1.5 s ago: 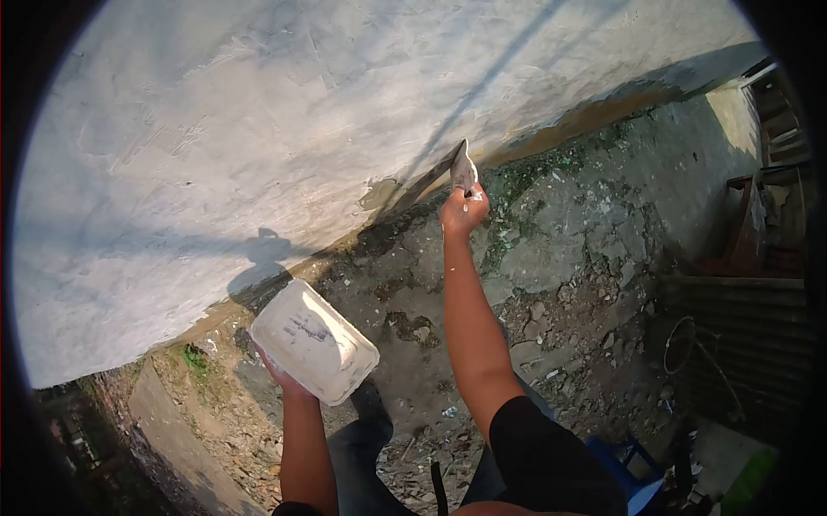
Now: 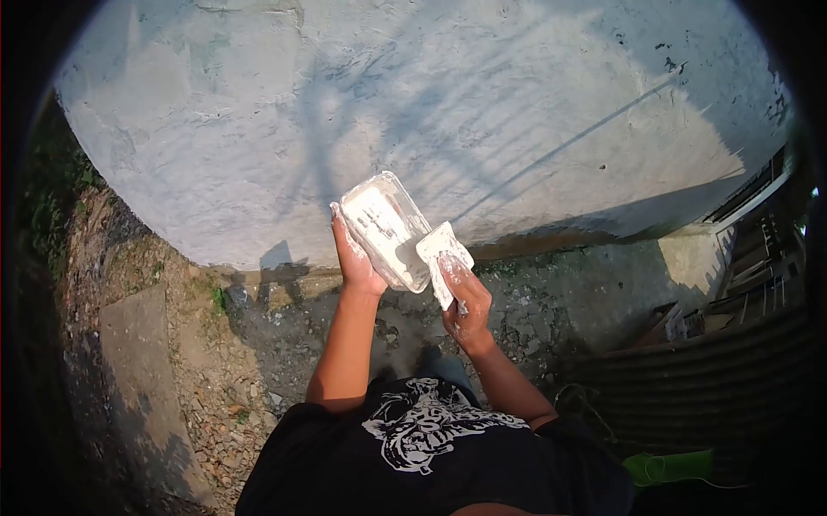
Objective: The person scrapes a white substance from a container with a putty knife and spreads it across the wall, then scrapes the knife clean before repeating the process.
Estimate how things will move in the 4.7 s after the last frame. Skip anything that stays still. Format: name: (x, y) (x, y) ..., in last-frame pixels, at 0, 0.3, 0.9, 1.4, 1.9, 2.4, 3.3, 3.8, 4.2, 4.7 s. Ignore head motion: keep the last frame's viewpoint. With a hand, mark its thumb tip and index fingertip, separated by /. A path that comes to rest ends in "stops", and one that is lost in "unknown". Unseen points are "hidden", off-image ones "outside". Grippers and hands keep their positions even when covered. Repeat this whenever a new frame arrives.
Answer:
rectangular plastic putty container: (385, 232) (368, 240) (338, 254) (360, 273) (326, 274) (332, 279) (343, 272) (349, 262) (351, 267) (350, 283)
putty-covered red putty knife: (443, 258) (453, 257) (427, 265) (399, 240) (355, 236) (356, 239) (379, 230) (371, 249) (373, 259) (356, 266)
left hand: (331, 211)/(371, 189) (301, 218)/(343, 195) (277, 225)/(322, 205) (321, 225)/(360, 225) (270, 239)/(319, 223) (270, 254)/(304, 230) (276, 273)/(306, 232) (286, 265)/(315, 227) (284, 263)/(315, 228) (286, 257)/(324, 231)
right hand: (456, 293)/(444, 267) (468, 274)/(460, 254) (443, 265)/(436, 245) (386, 240)/(377, 223) (369, 244)/(369, 221) (370, 253)/(366, 238) (397, 266)/(395, 250) (392, 281)/(393, 268) (393, 284)/(391, 265) (392, 286)/(378, 269)

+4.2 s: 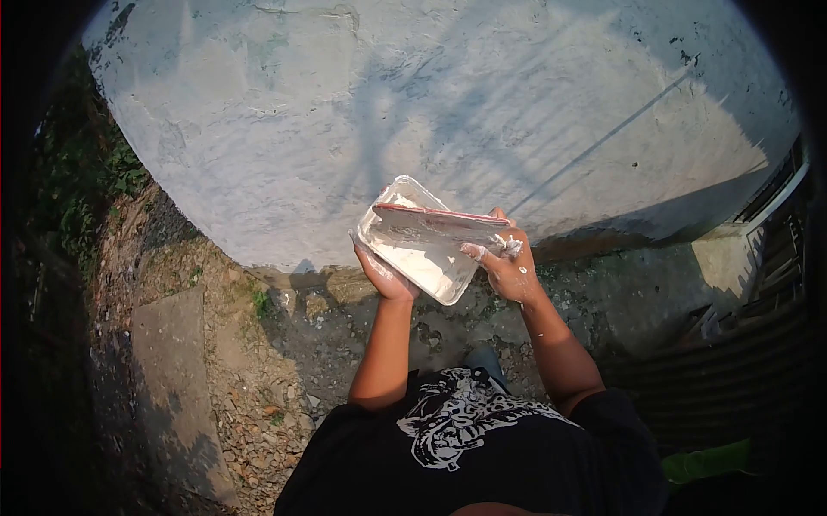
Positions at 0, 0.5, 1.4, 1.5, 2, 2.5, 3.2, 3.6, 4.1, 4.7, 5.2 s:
rectangular plastic putty container: (416, 244) (416, 257) (411, 254) (418, 255) (422, 258) (412, 255) (412, 262) (403, 264) (382, 266) (387, 273) (393, 260)
putty-covered red putty knife: (443, 228) (427, 235) (460, 243) (450, 229) (443, 218) (448, 271) (427, 233) (443, 276) (440, 228) (411, 221) (437, 274)
left hand: (350, 239)/(381, 207) (354, 231)/(392, 207) (360, 220)/(398, 196) (365, 217)/(405, 193) (373, 213)/(409, 192) (366, 216)/(400, 193) (356, 225)/(393, 196) (349, 225)/(393, 197) (322, 240)/(360, 206) (326, 242)/(362, 213) (329, 234)/(364, 205)
right hand: (463, 251)/(459, 236) (461, 254)/(447, 239) (486, 249)/(476, 234) (475, 237)/(470, 224) (465, 233)/(469, 224) (474, 268)/(465, 259) (454, 247)/(454, 236) (466, 277)/(457, 268) (467, 249)/(464, 231) (443, 226)/(434, 214) (490, 270)/(466, 258)

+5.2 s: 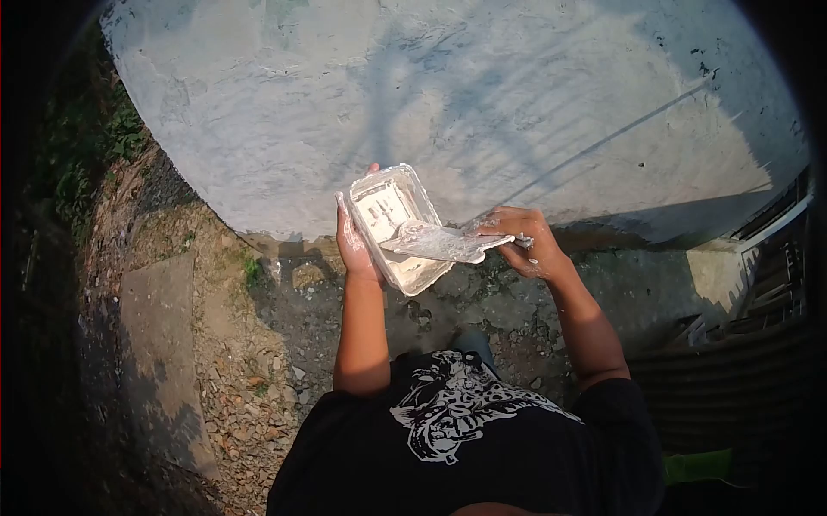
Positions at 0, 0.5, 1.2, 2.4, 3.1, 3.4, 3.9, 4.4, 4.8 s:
rectangular plastic putty container: (399, 227) (433, 220) (433, 221) (397, 199) (368, 203) (373, 191) (372, 193) (406, 198) (402, 195)
putty-covered red putty knife: (446, 244) (472, 185) (489, 216) (475, 227) (491, 187) (446, 185) (512, 198) (446, 197) (434, 202)
left hand: (336, 194)/(374, 168) (379, 175)/(419, 156) (377, 177)/(416, 155) (341, 189)/(369, 165) (318, 203)/(338, 174) (327, 198)/(346, 166) (306, 188)/(335, 156) (353, 165)/(380, 145) (342, 178)/(365, 146)
right hand: (500, 245)/(478, 230) (512, 194)/(498, 178) (527, 229)/(518, 214) (507, 247)/(501, 226) (515, 222)/(510, 202) (463, 223)/(456, 215) (536, 210)/(535, 197) (467, 195)/(455, 180) (439, 202)/(432, 189)

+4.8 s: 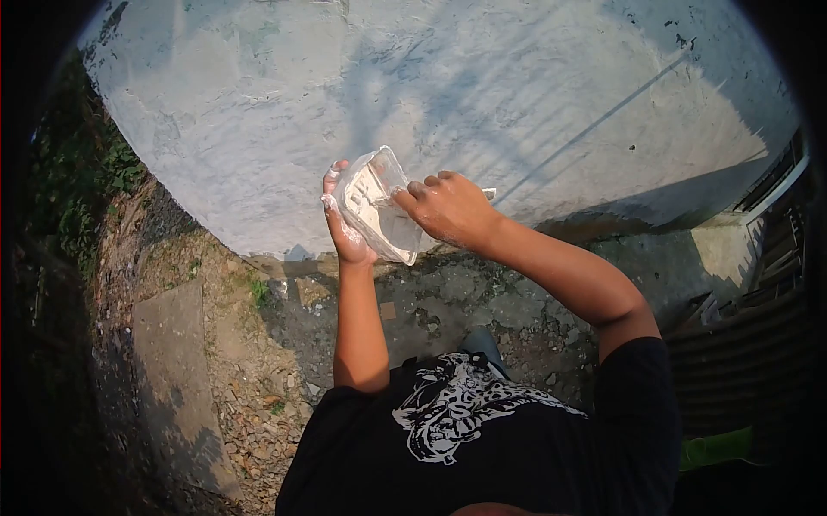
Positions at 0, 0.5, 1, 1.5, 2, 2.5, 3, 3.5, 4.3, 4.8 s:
rectangular plastic putty container: (380, 206) (384, 202) (384, 204) (362, 213) (396, 213) (434, 214) (498, 224) (585, 234) (635, 209) (636, 213)
putty-covered red putty knife: (413, 209) (426, 224) (425, 249) (405, 251) (419, 242) (471, 232) (556, 234) (624, 250) (660, 232) (663, 230)
left hand: (320, 197)/(341, 163) (319, 201)/(340, 161) (319, 204)/(328, 167) (320, 214)/(325, 179) (363, 213)/(370, 179) (401, 203)/(424, 183) (470, 198)/(492, 193) (569, 208)/(585, 210) (625, 194)/(635, 196) (625, 195)/(633, 201)
right hand: (419, 208)/(410, 197) (432, 217)/(418, 200) (416, 220)/(417, 216) (394, 226)/(386, 228) (414, 213)/(408, 215) (485, 209)/(475, 205) (572, 227)/(563, 215) (634, 250)/(630, 244) (669, 235)/(666, 231) (669, 232)/(669, 230)

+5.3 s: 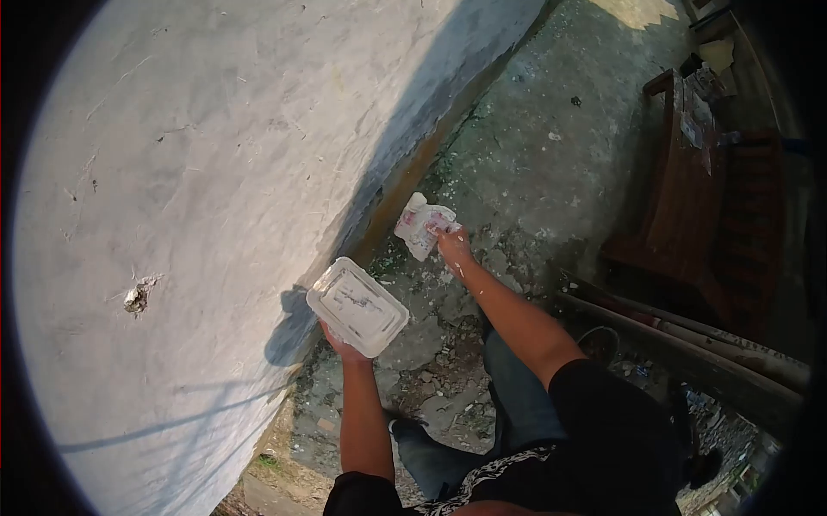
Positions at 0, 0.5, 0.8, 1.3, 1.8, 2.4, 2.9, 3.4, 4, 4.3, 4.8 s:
rectangular plastic putty container: (358, 307) (344, 359) (349, 351) (355, 348) (337, 363) (323, 389) (331, 388) (325, 396) (344, 370) (358, 339) (383, 309)
putty-covered red putty knife: (424, 226) (373, 209) (356, 258) (402, 194) (352, 273) (326, 286) (388, 234) (337, 287) (411, 215) (410, 166) (432, 177)
left hand: (320, 311)/(337, 289) (317, 362)/(327, 346) (321, 356)/(331, 341) (326, 352)/(337, 335) (309, 367)/(318, 349) (299, 394)/(310, 374) (305, 392)/(315, 374) (300, 400)/(307, 383) (317, 374)/(326, 354) (327, 346)/(338, 326) (347, 311)/(366, 287)
right hand: (428, 228)/(431, 222) (360, 222)/(365, 214) (355, 272)/(357, 264) (400, 205)/(403, 198) (363, 279)/(356, 267) (326, 298)/(328, 283) (390, 241)/(388, 228) (342, 293)/(336, 283) (413, 218)/(413, 209) (401, 177)/(408, 166) (437, 189)/(432, 177)

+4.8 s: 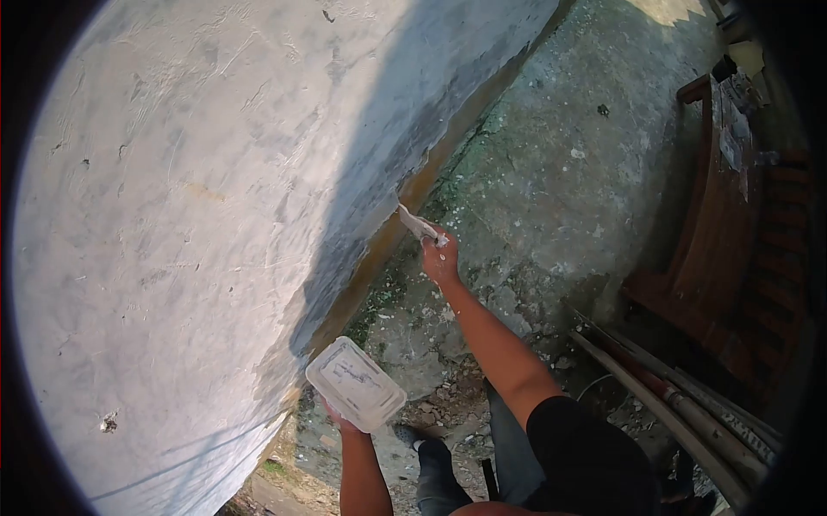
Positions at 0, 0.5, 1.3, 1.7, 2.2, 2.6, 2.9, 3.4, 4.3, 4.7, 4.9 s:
rectangular plastic putty container: (355, 384) (352, 383) (330, 413) (339, 415) (328, 428) (325, 438) (357, 384) (370, 340) (380, 348) (383, 341) (387, 340)
putty-covered red putty knife: (419, 226) (394, 222) (357, 243) (359, 282) (367, 253) (340, 332) (446, 252) (410, 186) (416, 209) (448, 180) (446, 152)
left hand: (316, 387)/(338, 359) (315, 384)/(335, 361) (291, 415)/(316, 383) (300, 414)/(323, 385) (292, 430)/(316, 400) (292, 438)/(312, 413) (318, 384)/(345, 356) (337, 349)/(355, 315) (348, 350)/(366, 323) (346, 341)/(369, 312) (349, 338)/(368, 312)
right hand: (424, 241)/(418, 225) (392, 233)/(391, 217) (360, 267)/(354, 243) (371, 295)/(357, 279) (370, 263)/(364, 248) (347, 339)/(340, 327) (452, 261)/(453, 250) (394, 210)/(401, 191) (417, 223)/(413, 206) (453, 189)/(451, 176) (445, 161)/(446, 147)

